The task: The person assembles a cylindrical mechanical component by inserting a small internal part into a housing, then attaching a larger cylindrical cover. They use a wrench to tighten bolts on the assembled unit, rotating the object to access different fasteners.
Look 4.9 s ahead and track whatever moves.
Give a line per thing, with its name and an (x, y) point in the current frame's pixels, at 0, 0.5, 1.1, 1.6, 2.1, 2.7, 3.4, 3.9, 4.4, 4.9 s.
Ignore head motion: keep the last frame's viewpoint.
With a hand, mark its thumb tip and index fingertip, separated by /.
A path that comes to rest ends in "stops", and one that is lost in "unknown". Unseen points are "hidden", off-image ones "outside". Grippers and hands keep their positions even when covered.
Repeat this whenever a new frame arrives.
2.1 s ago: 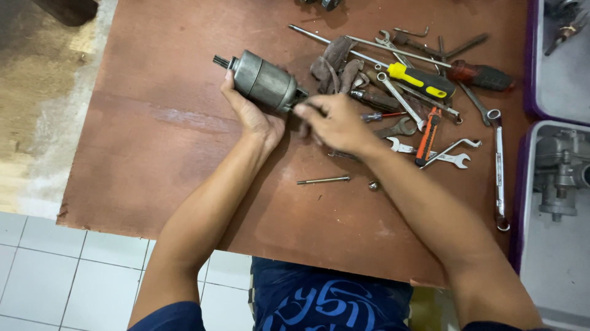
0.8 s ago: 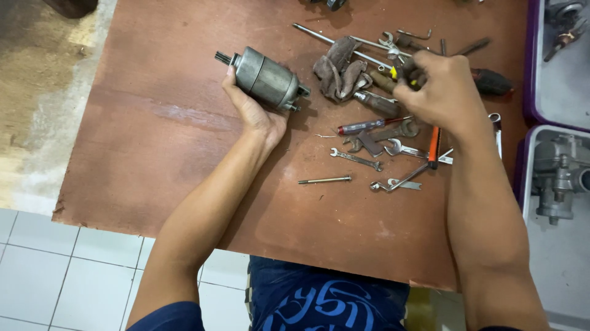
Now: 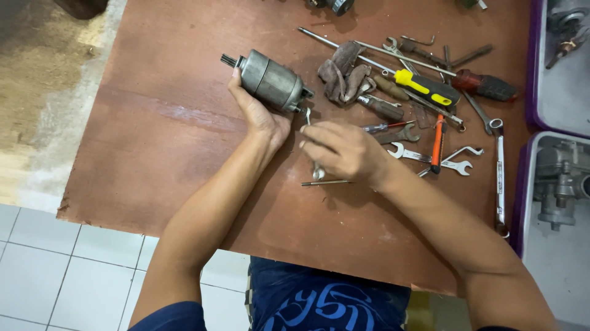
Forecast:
silver double-ended ring wrench: (313, 143) (309, 141) (338, 106) (336, 95) (343, 106) (301, 151) (335, 112) (300, 149) (349, 86) (313, 135)
right hand: (304, 154)/(308, 145) (303, 146)/(301, 140) (319, 108)/(318, 97) (311, 93)/(324, 102) (332, 106)/(334, 92) (295, 163)/(285, 151) (320, 116)/(322, 104) (292, 154)/(286, 147) (344, 81)/(341, 80) (314, 159)/(305, 127)

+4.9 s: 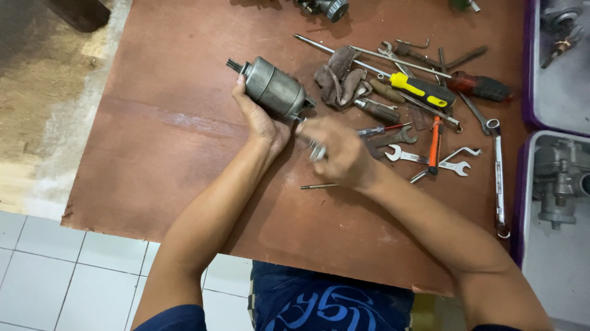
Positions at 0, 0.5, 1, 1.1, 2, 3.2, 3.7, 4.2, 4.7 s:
silver double-ended ring wrench: (310, 139) (343, 99) (296, 156) (297, 154) (300, 157) (303, 154) (336, 101) (313, 145) (295, 160)
right hand: (311, 163)/(302, 132) (326, 95)/(329, 93) (292, 160)/(282, 154) (296, 159)/(284, 150) (297, 166)/(290, 155) (305, 158)/(293, 148) (317, 102)/(318, 97) (308, 166)/(298, 138) (291, 163)/(281, 158)

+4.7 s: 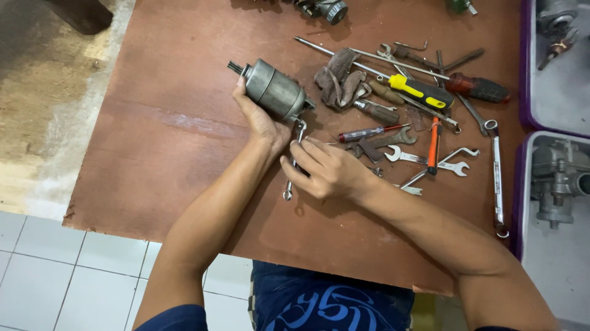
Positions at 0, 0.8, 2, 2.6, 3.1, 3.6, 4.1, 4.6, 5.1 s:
silver double-ended ring wrench: (295, 159) (343, 101) (293, 157) (340, 104) (319, 127) (337, 119) (298, 155) (295, 161) (336, 99)
right hand: (291, 162)/(281, 157) (335, 97)/(331, 91) (289, 163)/(279, 155) (323, 104)/(328, 99) (307, 128)/(309, 119) (321, 117)/(320, 114) (291, 158)/(285, 151) (290, 167)/(280, 158) (320, 100)/(316, 93)

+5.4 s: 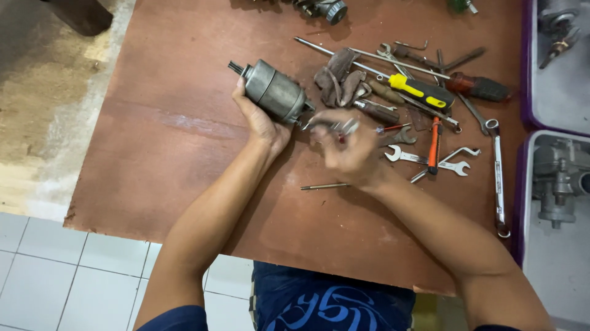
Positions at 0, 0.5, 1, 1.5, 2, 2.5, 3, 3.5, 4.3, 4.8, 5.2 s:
silver double-ended ring wrench: (327, 127) (294, 160) (291, 160) (342, 100) (298, 159) (294, 161) (340, 103) (344, 108) (334, 98) (318, 139) (319, 127)
right hand: (314, 128)/(315, 117) (290, 165)/(280, 158) (286, 165)/(277, 157) (337, 94)/(335, 88) (292, 169)/(283, 157) (287, 166)/(278, 159) (336, 102)/(334, 95) (338, 102)/(335, 97) (333, 91)/(334, 86) (307, 145)/(307, 134) (309, 131)/(311, 120)

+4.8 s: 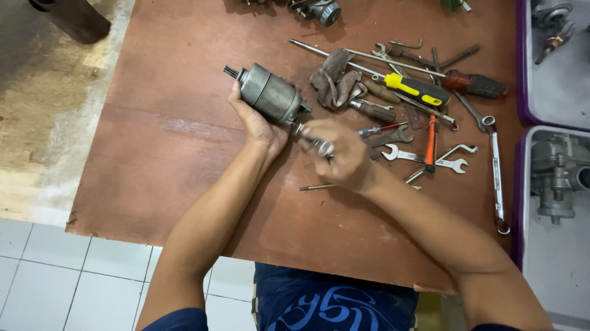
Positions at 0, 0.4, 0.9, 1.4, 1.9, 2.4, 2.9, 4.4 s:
silver double-ended ring wrench: (313, 140) (313, 129) (334, 112) (322, 117) (330, 118) (331, 103) (318, 134) (294, 165)
right hand: (302, 146)/(302, 136) (304, 132)/(305, 121) (316, 112)/(326, 106) (317, 116)/(313, 114) (315, 119)/(323, 114) (316, 102)/(321, 97) (303, 139)/(312, 130) (296, 174)/(285, 163)

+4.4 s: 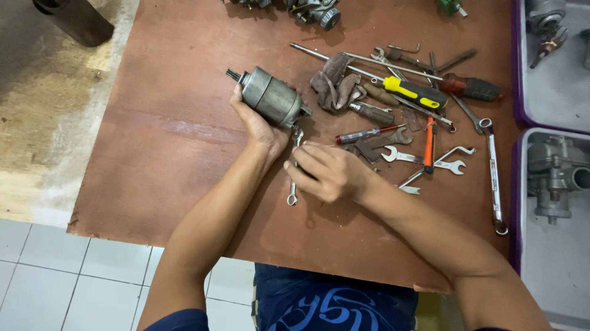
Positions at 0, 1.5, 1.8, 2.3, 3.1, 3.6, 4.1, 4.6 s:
silver double-ended ring wrench: (295, 165) (327, 131) (301, 160) (340, 104) (292, 163) (337, 103) (296, 163) (327, 114)
right hand: (297, 175)/(287, 164) (317, 130)/(319, 125) (300, 171)/(292, 153) (328, 102)/(327, 103) (288, 170)/(279, 164) (335, 98)/(331, 99) (292, 170)/(286, 161) (313, 118)/(313, 111)

